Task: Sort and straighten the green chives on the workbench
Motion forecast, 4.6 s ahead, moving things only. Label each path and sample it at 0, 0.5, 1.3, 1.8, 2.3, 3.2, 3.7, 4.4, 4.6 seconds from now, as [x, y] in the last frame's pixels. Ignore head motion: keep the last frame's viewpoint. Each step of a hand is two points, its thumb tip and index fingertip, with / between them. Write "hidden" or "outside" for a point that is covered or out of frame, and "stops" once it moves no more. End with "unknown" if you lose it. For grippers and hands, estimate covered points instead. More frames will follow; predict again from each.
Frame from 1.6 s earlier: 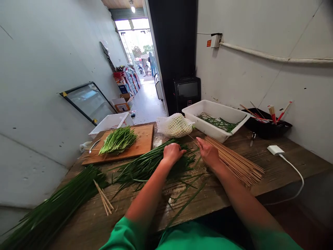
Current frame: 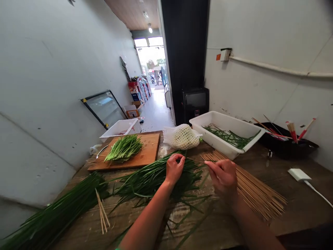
bamboo skewer: [203, 163] [199, 157] [196, 160] [192, 162] [193, 163] [198, 161] [196, 163] [195, 165] [195, 165]
left hand: [185, 156]/[185, 158] [185, 155]/[184, 156] [188, 156]/[189, 157] [184, 154]/[184, 154] [183, 154]/[183, 152] [194, 161]/[195, 161] [186, 161]/[187, 161] [185, 154]/[186, 155] [185, 154]/[186, 155]
right hand: [208, 165]/[204, 162] [199, 168]/[198, 165] [200, 167]/[195, 162] [199, 171]/[194, 165] [199, 171]/[193, 166] [201, 167]/[197, 164] [201, 169]/[197, 169] [199, 172]/[194, 171] [199, 172]/[194, 171]

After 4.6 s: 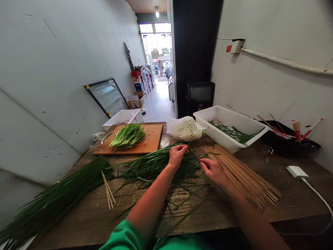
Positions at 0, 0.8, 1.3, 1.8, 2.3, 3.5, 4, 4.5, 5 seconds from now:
bamboo skewer: [197, 157] [199, 155] [206, 150] [201, 152] [197, 157] [199, 155] [201, 152] [199, 153] [197, 158]
left hand: [188, 146]/[189, 147] [196, 152]/[197, 151] [186, 155]/[186, 154] [189, 149]/[191, 149] [188, 145]/[189, 146] [192, 150]/[194, 150] [186, 156]/[186, 155] [189, 151]/[191, 152] [187, 146]/[189, 147]
right hand: [201, 163]/[196, 162] [203, 160]/[199, 159] [208, 156]/[205, 156] [204, 158]/[201, 159] [201, 162]/[197, 164] [202, 160]/[198, 161] [204, 158]/[201, 158] [203, 159]/[200, 160] [201, 163]/[197, 164]

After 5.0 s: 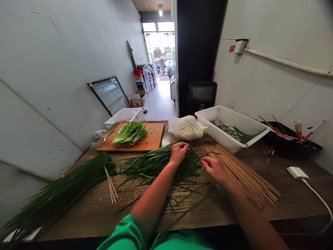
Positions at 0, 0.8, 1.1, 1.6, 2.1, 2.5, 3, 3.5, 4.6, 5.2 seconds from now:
bamboo skewer: [198, 156] [201, 153] [205, 151] [203, 152] [202, 153] [202, 151] [201, 153] [203, 152] [200, 155] [200, 154]
left hand: [189, 145]/[190, 146] [197, 152]/[200, 152] [189, 151]/[189, 151] [192, 152]/[192, 153] [190, 153]/[191, 155] [190, 154]/[191, 154] [188, 147]/[189, 146] [190, 154]/[190, 154] [189, 142]/[190, 142] [191, 144]/[192, 143]
right hand: [202, 161]/[198, 162] [204, 158]/[200, 159] [207, 156]/[204, 157] [206, 158]/[202, 159] [205, 158]/[202, 159] [206, 157]/[202, 159] [204, 159]/[201, 160] [206, 158]/[202, 159] [203, 160]/[199, 161] [204, 160]/[200, 161]

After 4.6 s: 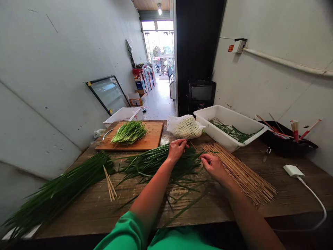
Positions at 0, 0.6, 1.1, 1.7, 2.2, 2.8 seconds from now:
left hand: [187, 141]/[189, 140] [189, 143]/[191, 142] [190, 151]/[191, 152] [187, 146]/[189, 145] [188, 142]/[189, 142] [188, 143]/[190, 142]

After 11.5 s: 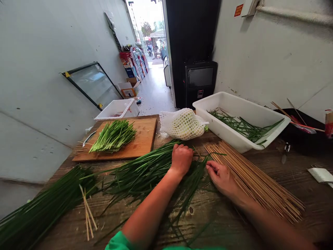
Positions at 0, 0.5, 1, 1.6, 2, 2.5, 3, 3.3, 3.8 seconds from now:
left hand: [193, 152]/[190, 156] [186, 150]/[190, 149] [186, 147]/[188, 148] [188, 149]/[191, 149] [191, 150]/[194, 150] [190, 155]/[189, 154] [190, 152]/[192, 152] [188, 147]/[190, 147] [189, 146]/[190, 147]

